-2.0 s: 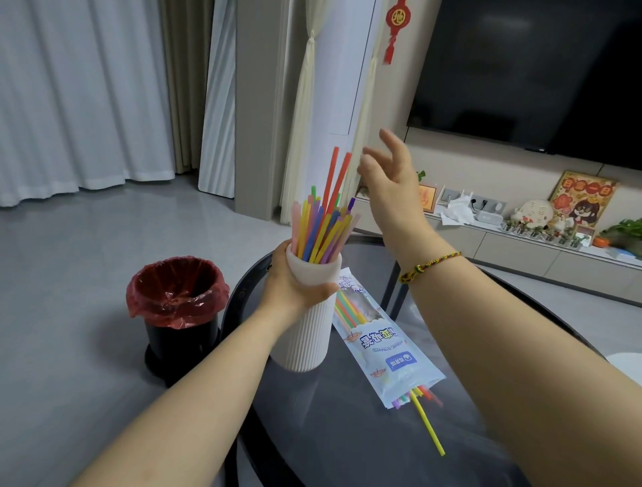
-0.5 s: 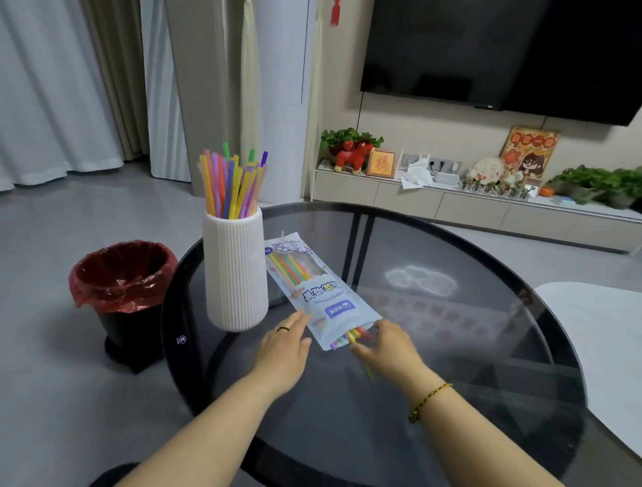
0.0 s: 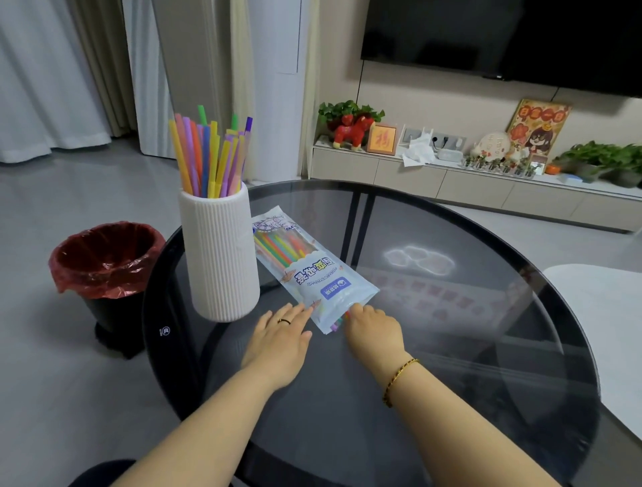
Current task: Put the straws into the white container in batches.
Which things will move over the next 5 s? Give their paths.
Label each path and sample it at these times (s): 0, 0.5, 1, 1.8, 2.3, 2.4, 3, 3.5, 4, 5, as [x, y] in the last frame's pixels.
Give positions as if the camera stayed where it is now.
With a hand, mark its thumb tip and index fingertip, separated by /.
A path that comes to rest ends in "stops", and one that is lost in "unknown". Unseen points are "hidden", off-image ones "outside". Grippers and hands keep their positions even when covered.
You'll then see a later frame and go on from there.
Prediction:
small bunch of red, pink and yellow straws: [347, 315] [382, 334] [369, 315] [429, 354] [492, 336] [515, 326] [363, 288] [354, 260] [339, 290] [292, 57]
left hand: [305, 322]/[311, 291] [307, 322]/[312, 290] [308, 324]/[311, 291] [306, 328]/[306, 298] [336, 317]/[343, 290] [377, 311]/[379, 272] [360, 308]/[369, 338] [360, 305]/[356, 339] [345, 325]/[352, 353] [235, 230]/[158, 163]
right hand: [359, 318]/[354, 310] [402, 354]/[413, 358] [390, 324]/[387, 322] [440, 364]/[452, 366] [481, 320]/[479, 319] [473, 309]/[473, 309] [438, 240]/[476, 178] [313, 219]/[313, 244] [318, 242]/[308, 254] [281, 40]/[273, 85]

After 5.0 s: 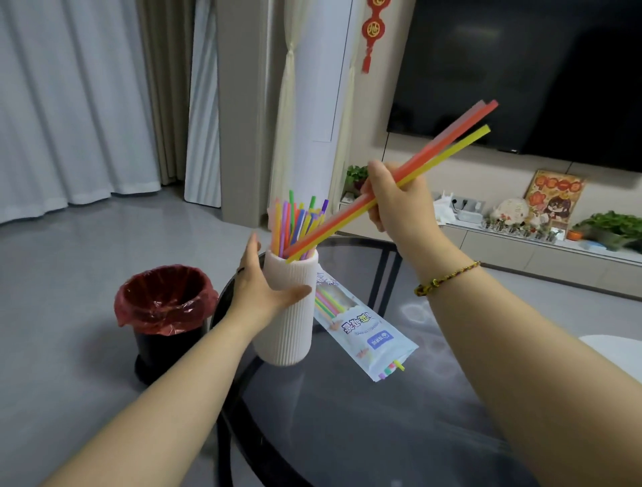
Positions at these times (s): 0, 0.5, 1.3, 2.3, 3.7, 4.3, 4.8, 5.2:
light blue plastic straw package: [356, 323] [356, 323] [356, 323] [356, 323] [372, 292] [371, 336] [364, 331] [359, 327]
small bunch of red, pink and yellow straws: [389, 183] [329, 188] [295, 239] hidden hidden hidden hidden hidden
large bunch of purple, green and yellow straws: [331, 304] [331, 304] [331, 304] [331, 304] [381, 341] [407, 379] [433, 393] [513, 432]
left hand: [309, 286]/[252, 230] [314, 265]/[294, 229] [310, 271]/[297, 237] [364, 348]/[352, 338] [383, 330]/[373, 316] [366, 344]/[342, 324] [382, 390]/[383, 355] [385, 394]/[377, 352]
right hand: [370, 162]/[366, 193] [295, 188]/[312, 217] [288, 203]/[279, 185] [407, 348]/[402, 332] [390, 356]/[378, 361] [397, 385]/[404, 402] [427, 402]/[437, 422] [517, 445]/[537, 473]

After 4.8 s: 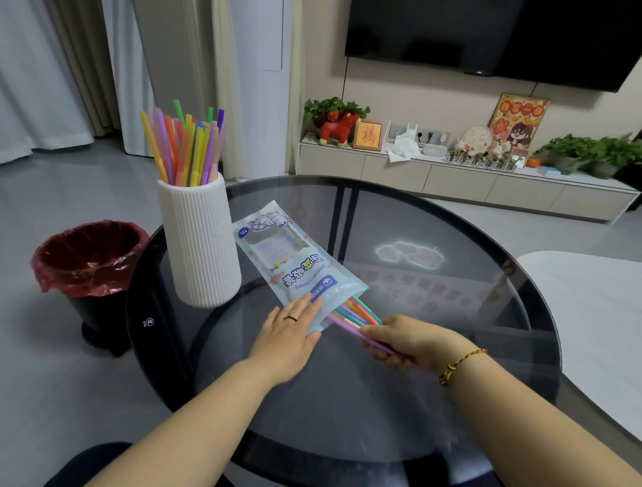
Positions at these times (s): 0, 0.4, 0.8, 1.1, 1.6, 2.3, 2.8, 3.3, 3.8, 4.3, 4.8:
large bunch of purple, green and yellow straws: [359, 319] [423, 344] [470, 346] [422, 341] [347, 266] [310, 240] [319, 248] [330, 206] [290, 131] [278, 63] [216, 101]
left hand: [316, 323]/[317, 289] [319, 326]/[312, 286] [346, 308]/[332, 258] [386, 347]/[394, 263] [336, 287]/[320, 306] [325, 277]/[319, 284] [314, 301]/[307, 307] [208, 243]/[211, 231] [224, 161]/[137, 94] [188, 134]/[196, 145] [168, 130]/[199, 134]
right hand: [359, 328]/[365, 346] [436, 357]/[451, 380] [488, 358]/[524, 383] [436, 352]/[462, 370] [405, 154]/[433, 106] [273, 226]/[277, 233] [278, 260]/[279, 256] [303, 193]/[308, 212] [256, 121]/[250, 131] [247, 25]/[244, 29] [172, 109]/[192, 120]

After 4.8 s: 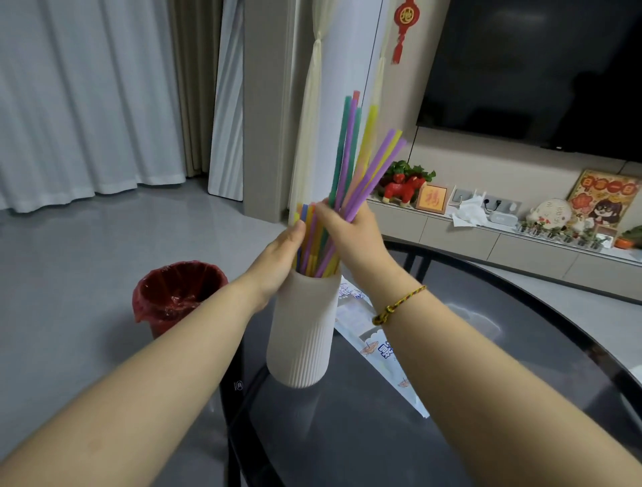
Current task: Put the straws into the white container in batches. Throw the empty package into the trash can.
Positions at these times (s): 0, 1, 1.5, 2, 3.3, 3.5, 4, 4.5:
light blue plastic straw package: [371, 343] [371, 343] [371, 343] [406, 343] [173, 266] [122, 294] [141, 275] [173, 299]
white ribbed container: [304, 328] [312, 324] [329, 316] [331, 314] [342, 308] stops
large bunch of purple, green and yellow straws: [346, 196] [329, 246] hidden hidden hidden hidden hidden hidden
left hand: [308, 221]/[323, 220] [339, 292]/[312, 241] [354, 310]/[314, 257] [355, 310]/[320, 260] [163, 370]/[170, 357] [98, 379]/[99, 367] [83, 292]/[85, 289] [160, 293]/[165, 289]
right hand: [313, 203]/[321, 208] [324, 214]/[328, 178] [421, 359]/[446, 339] [427, 364]/[437, 370] [227, 340]/[226, 340] [226, 349]/[241, 329] stops

